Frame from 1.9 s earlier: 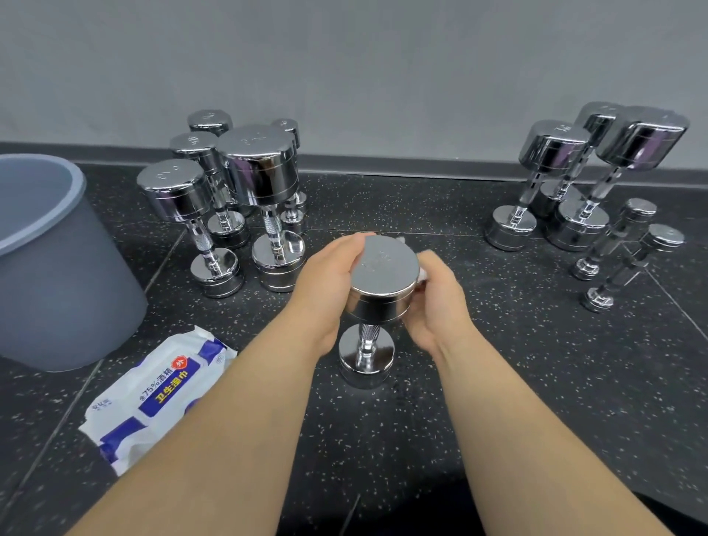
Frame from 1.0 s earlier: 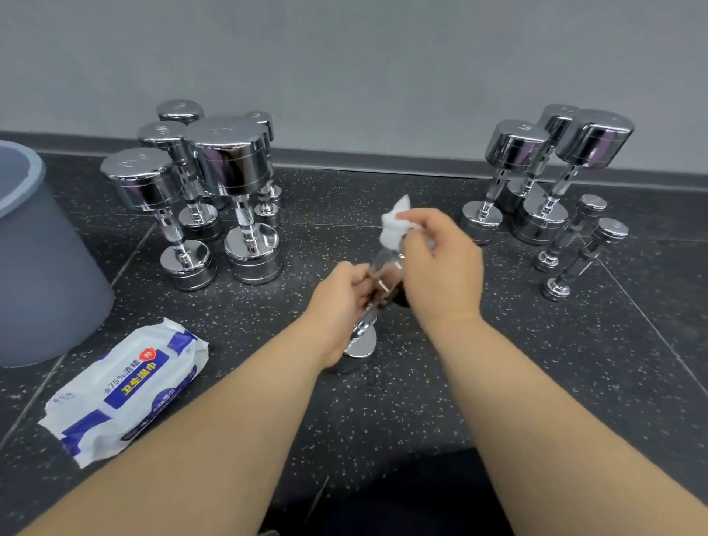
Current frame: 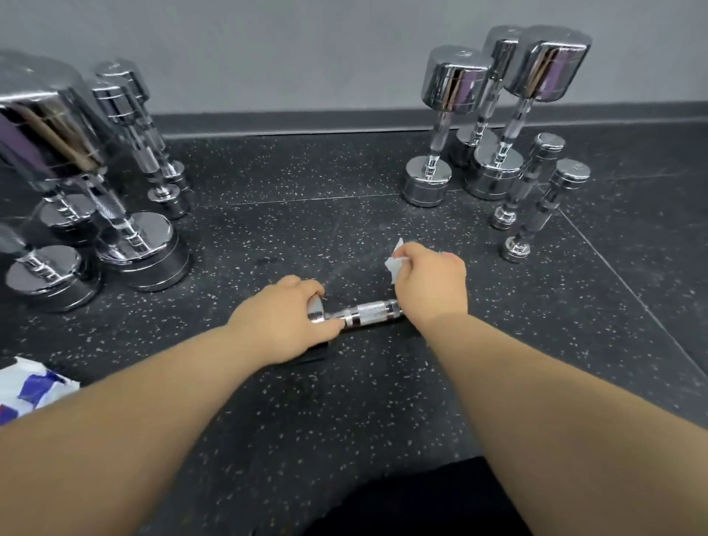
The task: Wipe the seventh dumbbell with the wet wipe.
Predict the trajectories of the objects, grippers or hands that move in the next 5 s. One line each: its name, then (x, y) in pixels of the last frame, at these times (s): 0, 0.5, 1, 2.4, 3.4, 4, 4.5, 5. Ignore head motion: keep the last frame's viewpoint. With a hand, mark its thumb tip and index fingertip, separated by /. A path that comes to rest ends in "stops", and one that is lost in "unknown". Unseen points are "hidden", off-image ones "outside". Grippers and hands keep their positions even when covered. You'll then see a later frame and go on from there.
chrome dumbbell: (365, 315) (363, 283) (358, 273) (367, 283) (380, 268) (377, 253) stops
white wet wipe: (396, 263) (373, 260) (374, 249) (369, 276) (350, 266) (390, 251) (408, 255) (414, 250)
left hand: (342, 318)/(325, 292) (291, 260)/(298, 276) (305, 242)/(304, 259) (332, 269)/(323, 253) (330, 242)/(325, 233) (324, 227)/(322, 239) (320, 238)/(320, 239) (320, 233)/(316, 238)
right hand: (416, 258)/(395, 253) (390, 289)/(369, 257) (372, 281)/(364, 250) (376, 300)/(369, 259) (363, 282)/(346, 255) (409, 264)/(396, 227) (422, 242)/(410, 237) (422, 255)/(412, 249)

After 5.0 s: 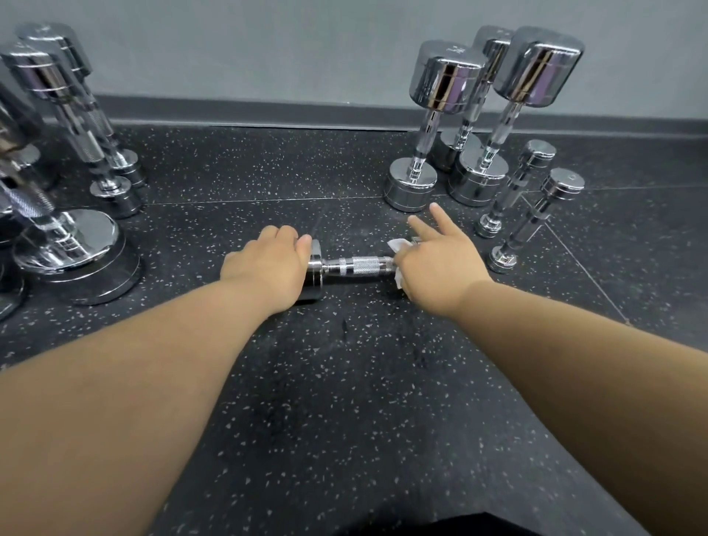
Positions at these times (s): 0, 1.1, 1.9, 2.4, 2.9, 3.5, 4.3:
chrome dumbbell: (362, 266) (362, 264) (360, 250) (380, 295) (386, 308) (334, 310) (165, 358)
white wet wipe: (399, 260) (396, 294) (398, 269) hidden hidden hidden (167, 209)
left hand: (296, 239)/(292, 244) (302, 236)/(294, 239) (300, 209)/(301, 230) (362, 300)/(339, 261) (355, 340)/(308, 261) (312, 347)/(288, 279) (227, 333)/(128, 181)
right hand: (409, 266)/(397, 259) (414, 298)/(388, 282) (406, 283)/(414, 279) (410, 274)/(392, 280) (380, 315)/(364, 305) (328, 308)/(336, 312) (162, 166)/(96, 131)

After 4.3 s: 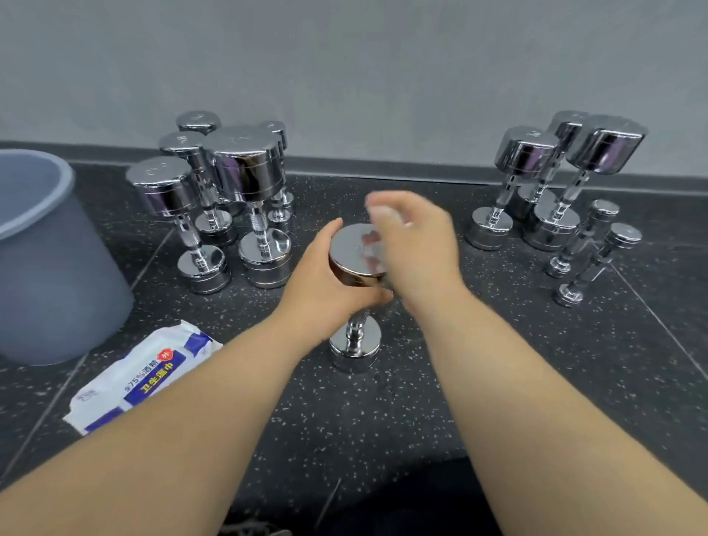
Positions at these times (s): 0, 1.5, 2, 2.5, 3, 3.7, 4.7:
white wet wipe: (377, 230) (328, 259) (370, 238) (398, 247) (392, 272) (395, 248) (387, 275)
left hand: (392, 294)/(351, 216) (366, 302)/(371, 261) (383, 308)/(362, 242) (381, 302)/(351, 242) (360, 262)/(360, 241) (380, 268)/(348, 222) (347, 240)/(342, 200)
right hand: (379, 211)/(359, 195) (348, 253)/(314, 238) (392, 234)/(365, 208) (391, 243)/(379, 231) (377, 260)/(379, 247) (409, 232)/(359, 239) (384, 259)/(374, 256)

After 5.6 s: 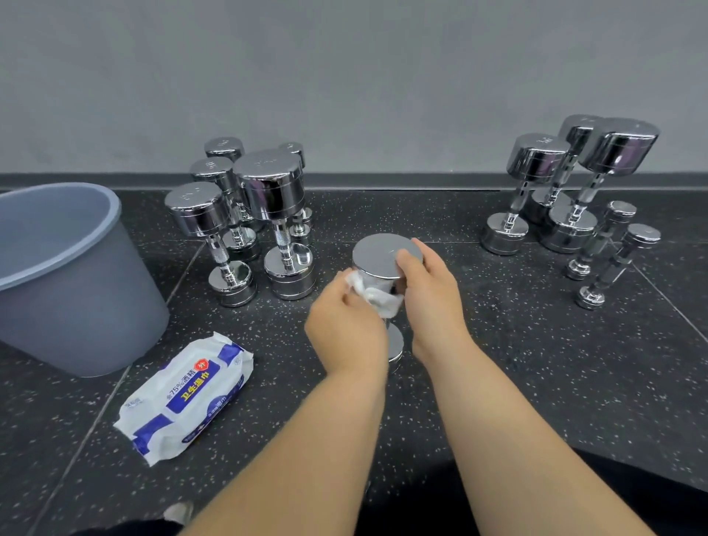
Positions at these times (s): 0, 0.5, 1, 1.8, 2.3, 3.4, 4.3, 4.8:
white wet wipe: (374, 295) (359, 290) (376, 242) (369, 282) (417, 282) (432, 282) (360, 238) (353, 301)
left hand: (342, 294)/(367, 285) (361, 285)/(358, 270) (359, 199)/(381, 192) (365, 291)/(364, 237) (391, 291)/(404, 276) (358, 246)/(371, 260) (351, 251)/(367, 258) (352, 286)/(359, 283)
right hand: (396, 252)/(404, 236) (407, 249)/(398, 230) (406, 249)/(394, 232) (407, 233)/(393, 233) (410, 291)/(406, 288) (405, 265)/(402, 270) (357, 192)/(360, 213) (393, 248)/(398, 228)

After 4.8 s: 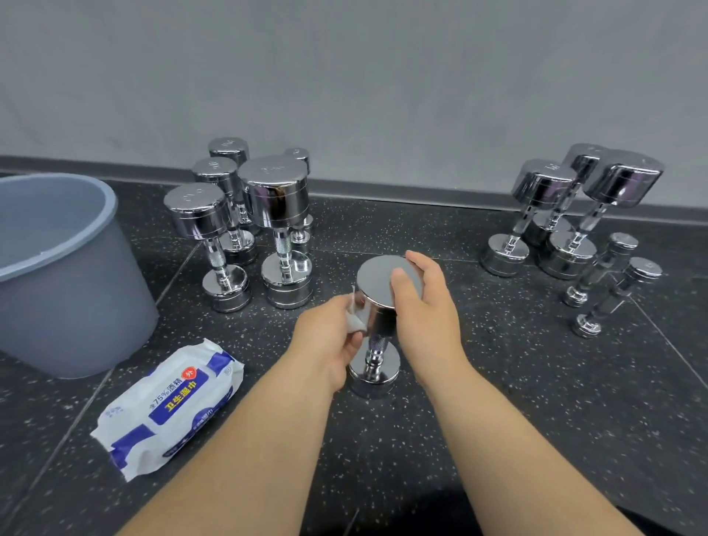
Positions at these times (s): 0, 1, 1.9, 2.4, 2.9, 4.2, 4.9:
chrome dumbbell: (379, 329) (388, 325) (461, 346) (451, 337) (444, 324) (430, 293) (428, 289)
white wet wipe: (354, 319) hidden hidden (481, 327) (472, 311) (438, 293) (424, 290)
left hand: (354, 303)/(362, 302) (368, 319)/(383, 332) (455, 348)/(438, 339) (466, 323)/(476, 307) (459, 317)/(467, 309) (423, 286)/(427, 289) (404, 294)/(413, 292)
right hand: (400, 268)/(406, 248) (423, 256)/(396, 243) (505, 318)/(504, 322) (492, 302)/(487, 304) (483, 282)/(492, 303) (470, 267)/(458, 261) (468, 262)/(455, 265)

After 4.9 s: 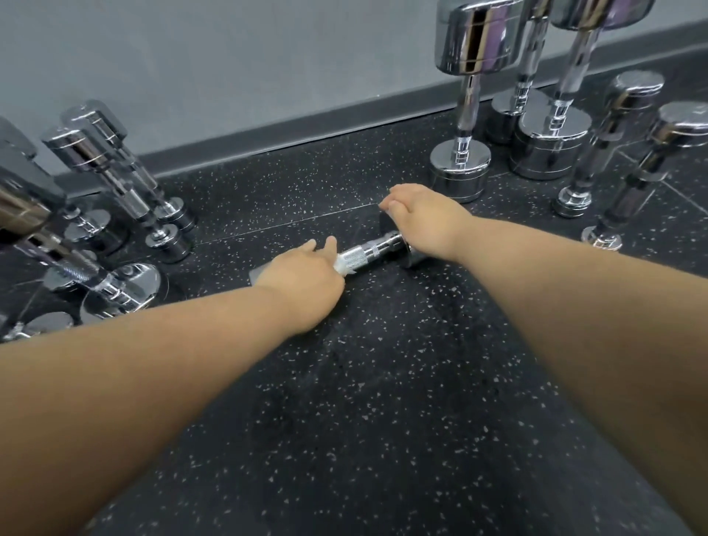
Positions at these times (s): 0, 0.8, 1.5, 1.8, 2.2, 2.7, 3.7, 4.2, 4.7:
chrome dumbbell: (350, 260) (357, 258) (344, 243) (335, 235) (334, 234) (346, 249) (374, 251) (374, 251) (358, 286)
white wet wipe: (345, 262) (269, 324) (252, 251) (255, 269) (248, 284) (251, 275) (284, 135) (315, 116) (308, 241)
left hand: (312, 279)/(333, 268) (260, 313)/(277, 320) (257, 259)/(256, 237) (247, 280)/(247, 252) (247, 305)/(244, 319) (245, 278)/(247, 254) (285, 134)/(318, 103) (295, 119)/(310, 168) (334, 252)/(338, 186)
right hand: (394, 201)/(383, 210) (327, 277)/(308, 268) (315, 264)/(311, 271) (310, 255)/(307, 259) (306, 249)/(297, 253) (320, 262)/(309, 270) (311, 225)/(315, 230) (323, 236)/(320, 223) (370, 166)/(355, 217)

